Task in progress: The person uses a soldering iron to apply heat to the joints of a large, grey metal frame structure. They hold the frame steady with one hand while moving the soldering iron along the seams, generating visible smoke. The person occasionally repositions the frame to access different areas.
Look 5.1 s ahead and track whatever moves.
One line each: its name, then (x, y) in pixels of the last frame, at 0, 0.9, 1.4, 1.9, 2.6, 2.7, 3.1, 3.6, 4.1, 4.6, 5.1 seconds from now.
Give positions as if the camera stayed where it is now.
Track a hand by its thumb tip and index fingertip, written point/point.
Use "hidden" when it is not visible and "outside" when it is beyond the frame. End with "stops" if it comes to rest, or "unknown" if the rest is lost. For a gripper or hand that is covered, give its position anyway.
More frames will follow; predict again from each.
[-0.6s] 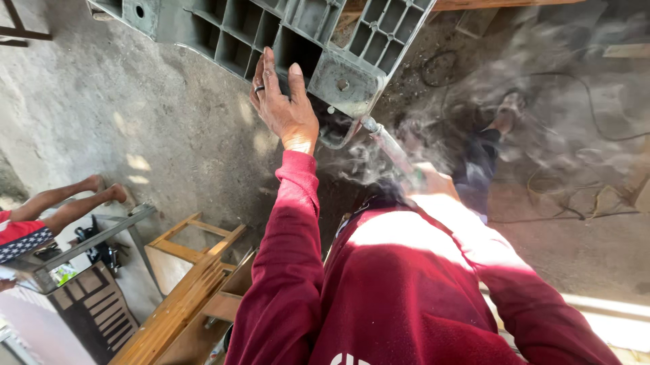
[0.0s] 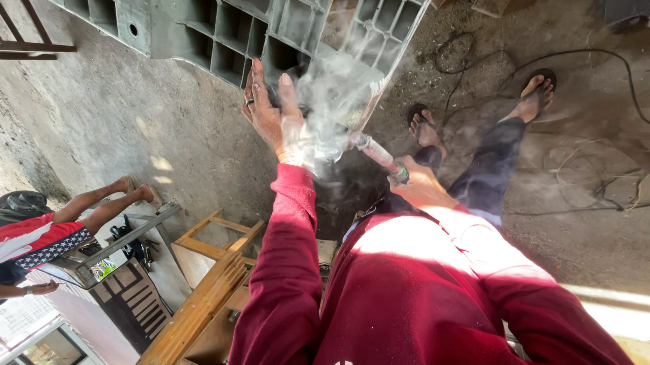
soldering iron with green handle and black cord: (388, 164) (425, 159) (465, 124) (493, 63) (616, 136) (612, 148) (633, 136) (613, 150) (550, 147) (439, 95) (205, 78)
left hand: (286, 76)/(255, 58) (327, 130)/(307, 126) (361, 129)/(349, 136) (358, 165)/(338, 137) (344, 160)/(326, 141) (349, 162)/(333, 142) (356, 167)/(342, 138) (267, 81)/(252, 70) (265, 67)/(253, 61) (261, 69)/(249, 66) (261, 66)/(246, 77)
right hand: (389, 181)/(392, 164) (418, 184)/(426, 169) (456, 160)/(469, 140) (505, 113)/(519, 65) (582, 213)/(608, 196) (582, 221)/(609, 205) (590, 223)/(618, 206) (593, 222)/(623, 204) (577, 207)/(608, 186) (423, 54)/(429, 26) (214, 95)/(201, 85)

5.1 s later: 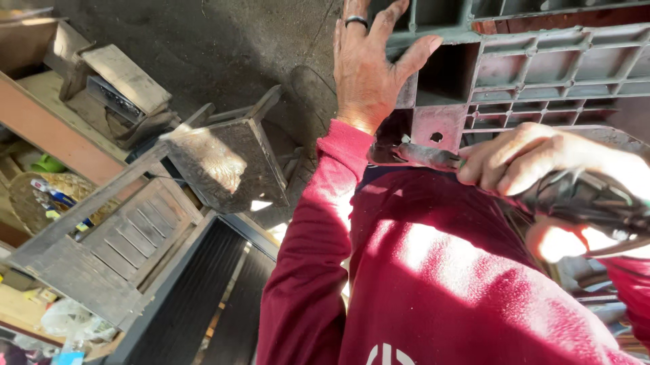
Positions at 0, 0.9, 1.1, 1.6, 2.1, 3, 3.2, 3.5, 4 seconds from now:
soldering iron with green handle and black cord: (518, 180) (501, 159) (492, 151) (495, 150) (472, 143) (465, 146) (465, 155) (486, 169) hidden
left hand: (434, 43)/(400, 4) (435, 41)/(401, 6) (435, 39)/(401, 4) (436, 40)/(406, 5) (435, 39)/(405, 3) (435, 40)/(406, 4) (434, 39)/(409, 4) (426, 34)/outside (397, 181)/(396, 161)
right hand: (532, 247)/(518, 194) (477, 174)/(501, 150) (484, 161)/(505, 137) (475, 159)/(500, 151) (452, 156)/(474, 144) (438, 154)/(468, 148) (430, 167)/(464, 153) (465, 184)/(495, 165) unknown

